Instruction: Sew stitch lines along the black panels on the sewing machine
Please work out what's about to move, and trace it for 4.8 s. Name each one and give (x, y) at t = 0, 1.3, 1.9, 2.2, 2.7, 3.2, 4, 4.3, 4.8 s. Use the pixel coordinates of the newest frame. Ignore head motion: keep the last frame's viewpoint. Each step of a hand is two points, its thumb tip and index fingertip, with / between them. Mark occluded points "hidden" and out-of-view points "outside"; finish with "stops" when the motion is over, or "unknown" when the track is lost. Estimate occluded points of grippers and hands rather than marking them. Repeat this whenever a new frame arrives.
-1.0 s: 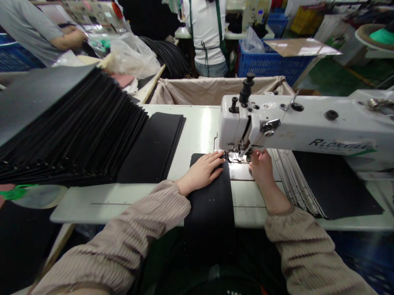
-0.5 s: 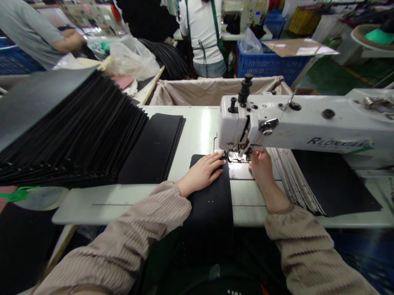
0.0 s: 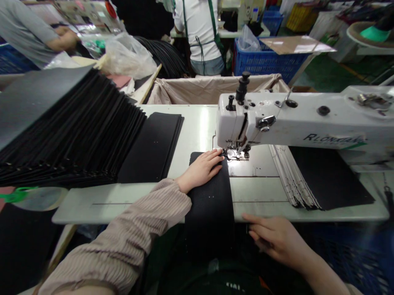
black panel with beige underside: (210, 199) (208, 190) (208, 175) (208, 166) (208, 155) (207, 146) (206, 131) (206, 129) (205, 128)
left hand: (221, 167)/(225, 159) (215, 178)/(223, 168) (220, 191)/(224, 170) (219, 187)/(225, 172) (217, 186)/(225, 176) (214, 180)/(224, 173) (215, 164)/(222, 159) (215, 161)/(223, 156) (214, 162)/(222, 154)
right hand: (256, 233)/(252, 232) (234, 172)/(227, 160) stops

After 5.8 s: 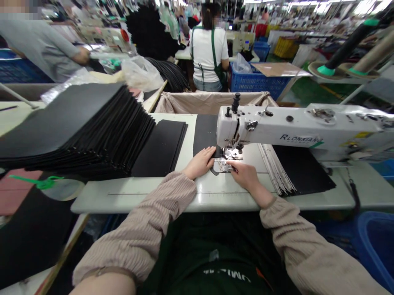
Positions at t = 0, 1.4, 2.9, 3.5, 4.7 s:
black panel with beige underside: (206, 134) (208, 204) (199, 192) (209, 192) (211, 192)
small thread snips: hidden (272, 180) hidden (259, 211) (251, 214)
left hand: (214, 161)/(216, 150) (159, 175)/(161, 168) (228, 217)/(238, 202) (249, 211)/(252, 204) (254, 218)/(251, 218)
right hand: (232, 170)/(227, 162) (258, 191)/(258, 189) unknown

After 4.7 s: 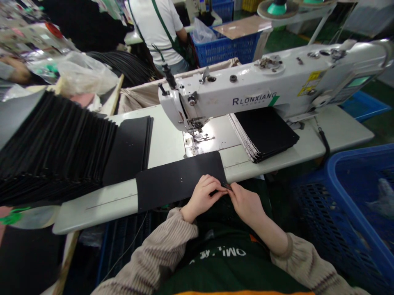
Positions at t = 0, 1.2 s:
black panel with beige underside: (180, 180) (169, 194)
small thread snips: (228, 188) (250, 143)
left hand: (227, 192)/(225, 192) (95, 188)/(104, 187)
right hand: (230, 191)/(232, 194) (229, 150)/(231, 151)

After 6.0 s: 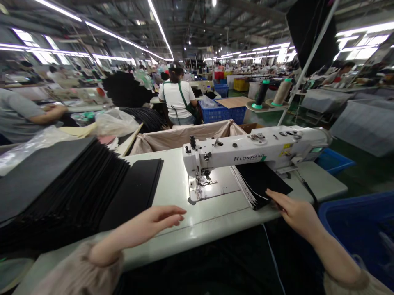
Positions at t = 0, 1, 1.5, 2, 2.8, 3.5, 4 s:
black panel with beige underside: (135, 190) (174, 215) (177, 217) (179, 219) (190, 222) stops
left hand: (178, 212)/(184, 210) (173, 229)/(185, 205) unknown
right hand: (284, 207)/(268, 192) (201, 199)/(198, 196) unknown

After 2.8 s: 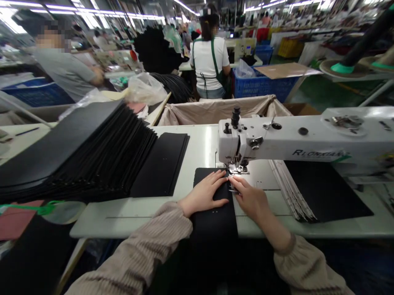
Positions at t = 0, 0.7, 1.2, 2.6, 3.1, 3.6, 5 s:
black panel with beige underside: (215, 213) (216, 211) (215, 211) (213, 198) (213, 181) (212, 169) (208, 146)
left hand: (228, 202)/(229, 179) (228, 202)/(229, 178) (228, 201)/(229, 178) (224, 191)/(229, 182) (222, 191)/(229, 181) (219, 188)/(227, 180) (220, 183)/(224, 171)

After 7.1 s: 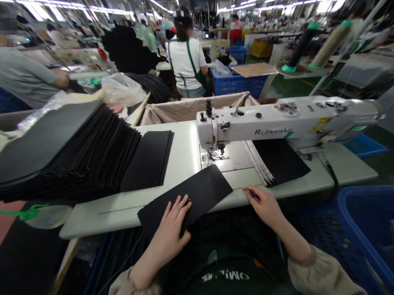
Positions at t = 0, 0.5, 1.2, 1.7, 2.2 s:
black panel with beige underside: (186, 202) (197, 201) (199, 199) (200, 197) (200, 221)
small thread snips: (253, 194) (259, 205) (246, 199) (253, 201) (254, 181)
left hand: (181, 228)/(191, 205) (239, 200)/(240, 197) (239, 201)/(241, 202) (198, 236)/(199, 225) (150, 208)/(147, 206)
right hand: (249, 195)/(245, 191) (255, 206)/(256, 206) (247, 202)/(250, 206) (246, 204)/(247, 195) (246, 185)/(245, 188)

